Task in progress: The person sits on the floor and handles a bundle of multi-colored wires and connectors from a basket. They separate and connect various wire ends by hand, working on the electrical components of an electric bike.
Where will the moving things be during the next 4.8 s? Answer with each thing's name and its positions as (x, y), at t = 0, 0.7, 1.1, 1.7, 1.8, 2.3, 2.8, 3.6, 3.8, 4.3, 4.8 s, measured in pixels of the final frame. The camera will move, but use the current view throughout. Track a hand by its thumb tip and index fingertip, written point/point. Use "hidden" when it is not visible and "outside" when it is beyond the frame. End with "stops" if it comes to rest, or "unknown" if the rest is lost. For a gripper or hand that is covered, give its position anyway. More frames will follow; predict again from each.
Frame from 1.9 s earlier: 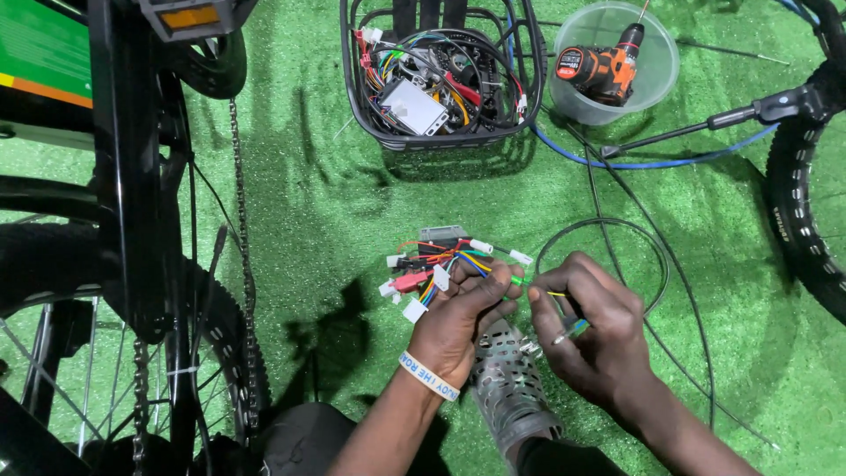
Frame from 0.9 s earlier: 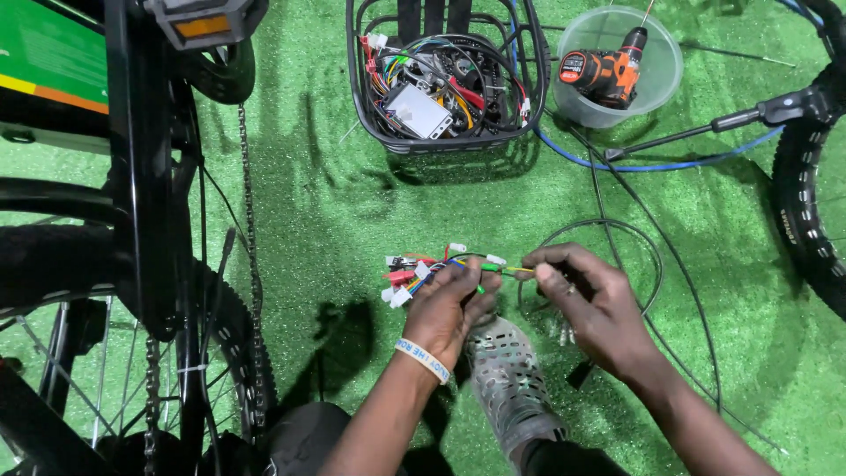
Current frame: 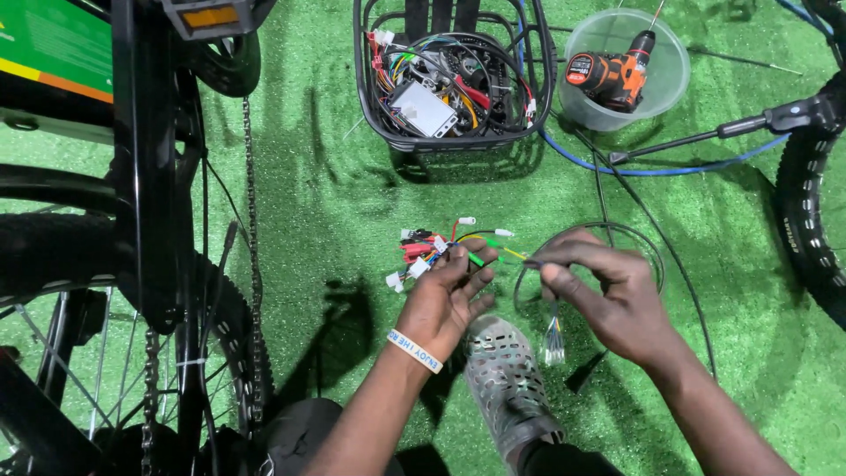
e-bike controller with multi-colored wires and connectors: (434, 254) (439, 267) (445, 270) (443, 277) (443, 276) (412, 251) (415, 247) (397, 256) (404, 265) (417, 257) (396, 263)
black cable with colored wire ends: (542, 267) (530, 285) (521, 279) (515, 273) (518, 270) (511, 279) (514, 276) (504, 266) (515, 262) (499, 268) (486, 268)
left hand: (463, 254)/(478, 245) (475, 260)/(486, 255) (484, 264)/(496, 265) (487, 273)/(499, 271) (482, 269)/(494, 268) (446, 240)/(456, 239) (451, 239)/(457, 239) (430, 246)/(421, 252) (438, 270)/(432, 269) (487, 255)/(483, 238) (470, 255)/(477, 255)
right hand: (542, 273)/(527, 265) (516, 282)/(510, 279) (506, 281)/(502, 284) (500, 282)/(499, 289) (498, 280)/(499, 286) (520, 286)/(514, 248) (491, 288)/(492, 279) (495, 282)/(500, 227) (517, 258)/(532, 226) (498, 275)/(495, 251) (490, 283)/(488, 258)

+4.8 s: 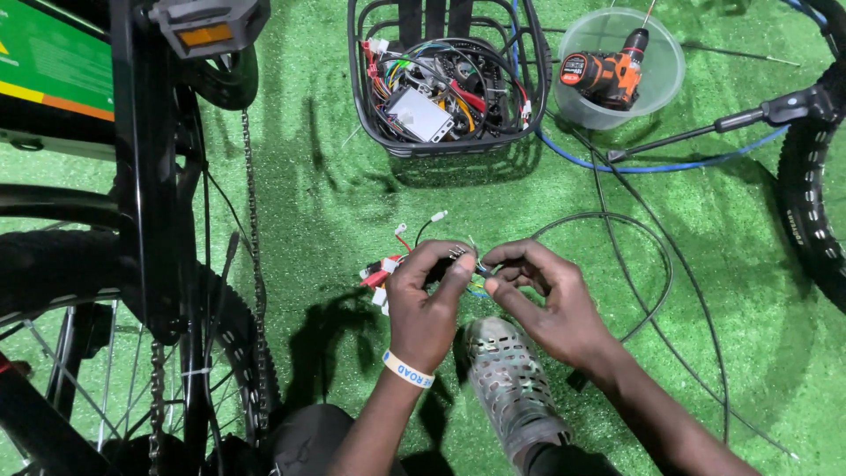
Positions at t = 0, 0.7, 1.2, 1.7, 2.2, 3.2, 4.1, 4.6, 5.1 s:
e-bike controller with multi-colored wires and connectors: (394, 268) (389, 271) (394, 253) (386, 259) (432, 256) (440, 253) (453, 272) (473, 280) (460, 271)
black cable with colored wire ends: (484, 271) (500, 267) (484, 271) (484, 267) (514, 262) (543, 256) (526, 273) (533, 272) (548, 264)
left hand: (467, 258)/(473, 258) (452, 258)/(445, 240) (465, 258)/(466, 249) (433, 234)/(453, 230) (405, 236)/(420, 224) (432, 249)/(434, 240) (436, 228)/(451, 260) (465, 253)/(482, 264) (434, 240)/(455, 254)
right hand: (489, 286)/(486, 260) (501, 271)/(499, 247) (496, 279)/(487, 268) (494, 269)/(487, 253) (511, 263)/(510, 254) (544, 240)/(546, 234) (495, 277)/(498, 257) (500, 273)/(499, 261) (524, 254)/(511, 259)

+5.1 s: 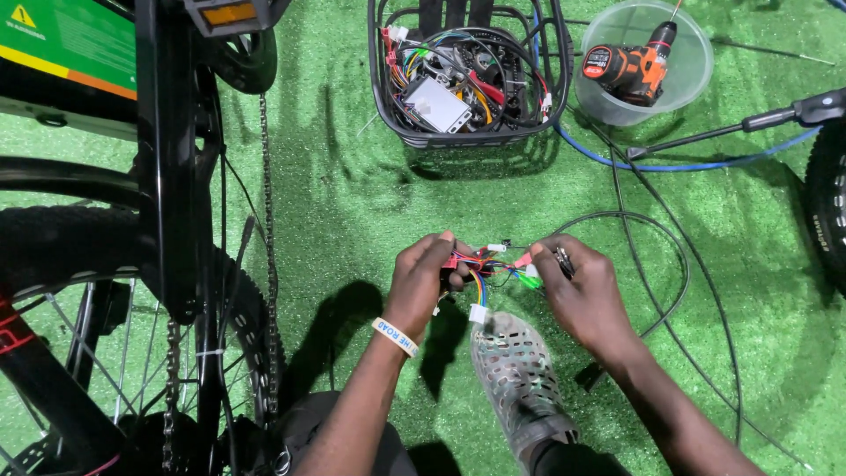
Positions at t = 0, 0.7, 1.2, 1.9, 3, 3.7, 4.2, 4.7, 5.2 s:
e-bike controller with multi-colored wires and connectors: (473, 267) (461, 241) (451, 234) (436, 229) stops
black cable with colored wire ends: (563, 263) (544, 267) (531, 263) (504, 278) (499, 270) (510, 275) (516, 275) (509, 275) (517, 271)
left hand: (447, 236)/(468, 250) (439, 248)/(444, 218) (426, 236)/(412, 198) (499, 260)/(501, 255) (489, 258)/(485, 230) (503, 269)/(501, 253) (488, 256)/(492, 246) (491, 256)/(492, 253) (492, 255)/(500, 244)
right hand: (539, 253)/(525, 257) (551, 247)/(541, 223) (541, 252)/(544, 230) (508, 287)/(509, 255) (505, 272)/(506, 250) (514, 265)/(515, 256) (524, 259)/(531, 238) (513, 266)/(528, 234) (513, 268)/(519, 248)

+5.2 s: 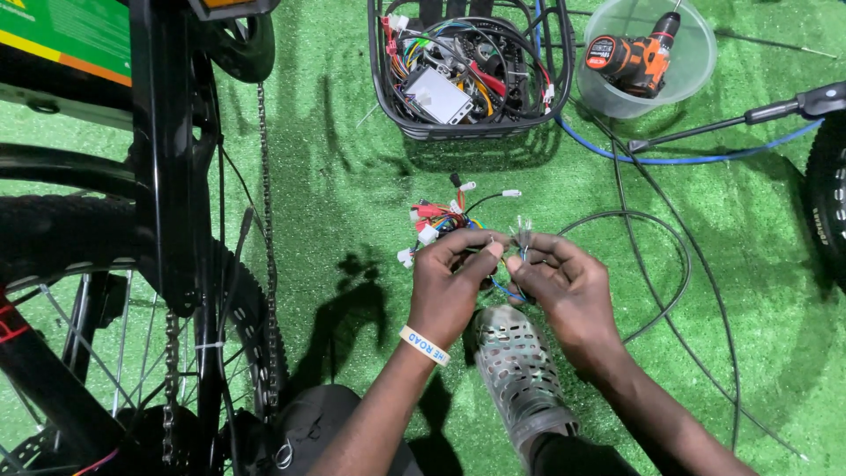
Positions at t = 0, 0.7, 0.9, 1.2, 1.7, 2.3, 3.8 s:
e-bike controller with multi-colored wires and connectors: (440, 222) (440, 222) (455, 228) (456, 230) (443, 222) (467, 243) (470, 232)
black cable with colored wire ends: (518, 266) (539, 259) (547, 257) (545, 255) (535, 257) (509, 274) (515, 277)
left hand: (494, 249)/(502, 238) (488, 251)/(495, 239) (475, 259)/(468, 257) (454, 233)/(445, 225) (432, 216)/(431, 208) (482, 253)/(480, 245) (485, 262)/(488, 256)
right hand: (515, 262)/(521, 242) (528, 251)/(527, 247) (535, 246)/(534, 243) (535, 249)/(533, 245) (525, 260)/(522, 254) (498, 275)/(500, 274) (509, 273)/(503, 270)

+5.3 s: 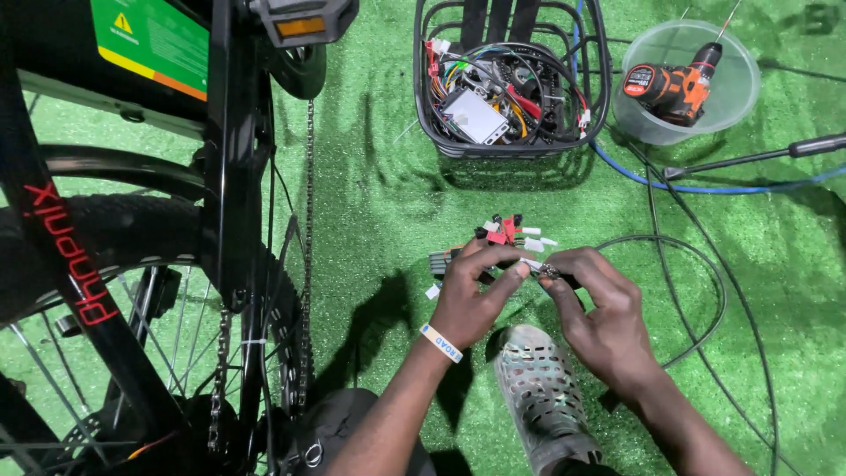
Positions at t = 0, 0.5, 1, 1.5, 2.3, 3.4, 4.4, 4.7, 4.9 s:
left hand: (520, 271)/(528, 259) (525, 268)/(526, 258) (519, 268)/(526, 272) (508, 253)/(518, 262) (527, 265)/(521, 249) (513, 268)/(531, 256) (525, 272)/(533, 254) (512, 273)/(521, 245) (505, 271)/(512, 248)
right hand: (555, 274)/(540, 269) (551, 279)/(545, 269) (560, 275)/(557, 259) (549, 275)/(534, 270) (557, 271)/(545, 266) (557, 271)/(547, 265) (556, 271)/(549, 259) (555, 268)/(555, 255) (556, 265)/(558, 254)

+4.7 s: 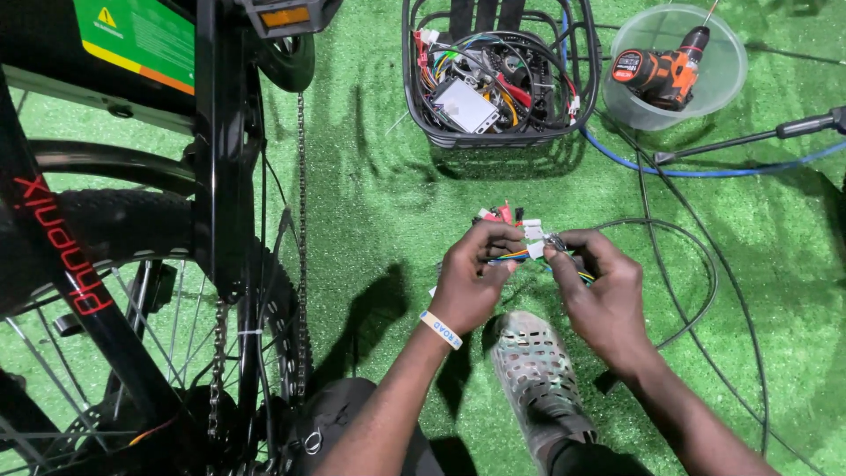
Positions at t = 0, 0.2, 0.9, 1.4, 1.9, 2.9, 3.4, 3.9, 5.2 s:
e-bike controller with multi-colored wires and connectors: (504, 233) (502, 231) (499, 228) (494, 230) (490, 231) (498, 241) (492, 244) (496, 247) (478, 238)
black cable with colored wire ends: (566, 254) (565, 249) (561, 248) (553, 251) (558, 255) (565, 264) (558, 269) (561, 275) (541, 270)
left hand: (512, 260)/(520, 232) (505, 259)/(511, 236) (519, 252)/(520, 234) (512, 254)/(517, 236) (512, 257)/(516, 239) (519, 267)/(522, 250) (521, 269)/(523, 253) (526, 275)/(526, 258) (516, 264)/(521, 262)
right hand: (554, 255)/(554, 242) (556, 252)/(558, 241) (547, 254)/(552, 243) (543, 263)/(551, 245) (539, 266)/(546, 247) (545, 260)/(548, 254) (542, 263)/(543, 256) (541, 265)/(545, 261) (544, 272)/(546, 255)

